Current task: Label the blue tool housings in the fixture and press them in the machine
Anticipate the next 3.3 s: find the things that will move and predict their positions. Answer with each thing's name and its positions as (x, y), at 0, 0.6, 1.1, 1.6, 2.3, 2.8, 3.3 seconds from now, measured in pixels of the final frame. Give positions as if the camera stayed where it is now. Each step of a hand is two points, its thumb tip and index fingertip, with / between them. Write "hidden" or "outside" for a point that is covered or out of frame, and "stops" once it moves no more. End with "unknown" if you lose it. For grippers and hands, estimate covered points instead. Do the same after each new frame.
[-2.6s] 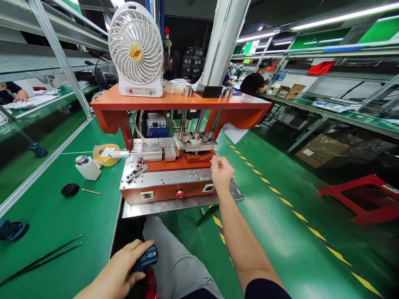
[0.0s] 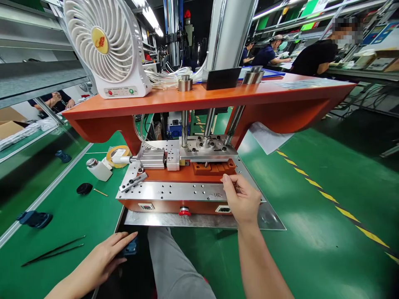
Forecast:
blue tool housing: (129, 247) (129, 251) (130, 256) (131, 256) (128, 247) (171, 226) (188, 178)
left hand: (121, 253)/(136, 233) (119, 257)/(138, 237) (118, 261)/(139, 241) (117, 262)/(139, 241) (121, 253)/(132, 234) (164, 237)/(171, 212) (192, 187)/(187, 168)
right hand: (224, 177)/(223, 184) (223, 175)/(222, 183) (222, 175)/(221, 183) (220, 175)/(221, 182) (223, 176)/(222, 186) (229, 176)/(225, 182) (222, 157)/(217, 146)

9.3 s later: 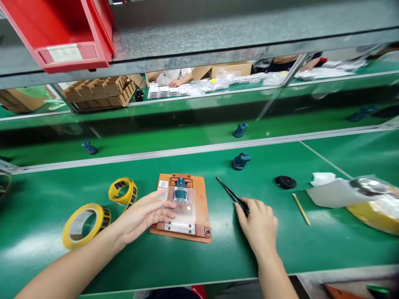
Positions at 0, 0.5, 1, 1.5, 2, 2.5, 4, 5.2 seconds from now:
black tweezers: (233, 196) (249, 192) (163, 199) (136, 192) (202, 171) (199, 170) (242, 172) (244, 206)
yellow roll of labels: (86, 226) (85, 226) (80, 233) (75, 235) (81, 226) (92, 225) stops
clear hinged fixture lid: (180, 208) (178, 211) (178, 211) (178, 211) (178, 211) (178, 211) (180, 208) (180, 257)
left hand: (163, 197)/(168, 194) (137, 190)/(134, 186) (117, 208)/(113, 210) (109, 211)/(110, 212) (140, 191)/(133, 178) (176, 236)/(182, 217) (180, 219)/(178, 188) (176, 276)/(188, 278)
right hand: (237, 202)/(240, 200) (248, 198)/(245, 194) (153, 203)/(155, 196) (126, 198)/(134, 195) (190, 176)/(194, 177) (190, 176)/(193, 177) (225, 172)/(227, 172) (188, 202)/(178, 196)

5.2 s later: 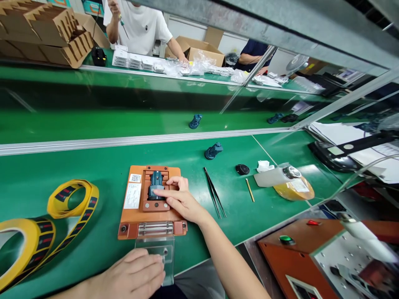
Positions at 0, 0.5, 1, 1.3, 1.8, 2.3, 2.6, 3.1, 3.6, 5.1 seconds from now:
blue tool housing: (156, 185) (156, 187) (179, 196) (187, 204) (176, 207) (165, 206) (169, 203) (191, 196) (183, 200) hidden
clear hinged fixture lid: (156, 261) (154, 282) (154, 283) (154, 283) (154, 283) (154, 283) (154, 283) (154, 283) (154, 283) hidden
left hand: (152, 282)/(165, 278) (146, 259)/(161, 259) (175, 180)/(176, 162) (183, 187)/(184, 169) (183, 186)/(181, 175) (176, 181)/(169, 189) (177, 178)/(172, 184) (196, 201)/(185, 171) (194, 202)/(186, 175) unknown
right hand: (165, 198)/(155, 192) (153, 196)/(163, 183) (174, 220)/(180, 195) (191, 215)/(187, 203) (196, 196)/(167, 203) (176, 206)/(165, 206) (165, 226)/(163, 200) (183, 213)/(193, 186) (185, 211)/(192, 192) unknown

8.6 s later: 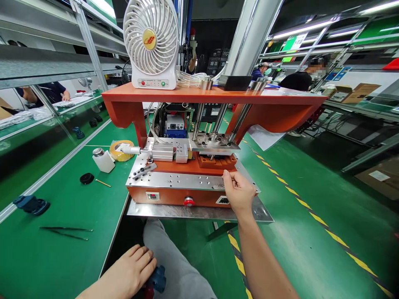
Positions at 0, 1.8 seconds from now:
blue tool housing: (158, 278) (175, 205)
left hand: (143, 282)/(158, 260) (172, 205)/(178, 185)
right hand: (225, 172)/(225, 182) (216, 159)/(214, 151)

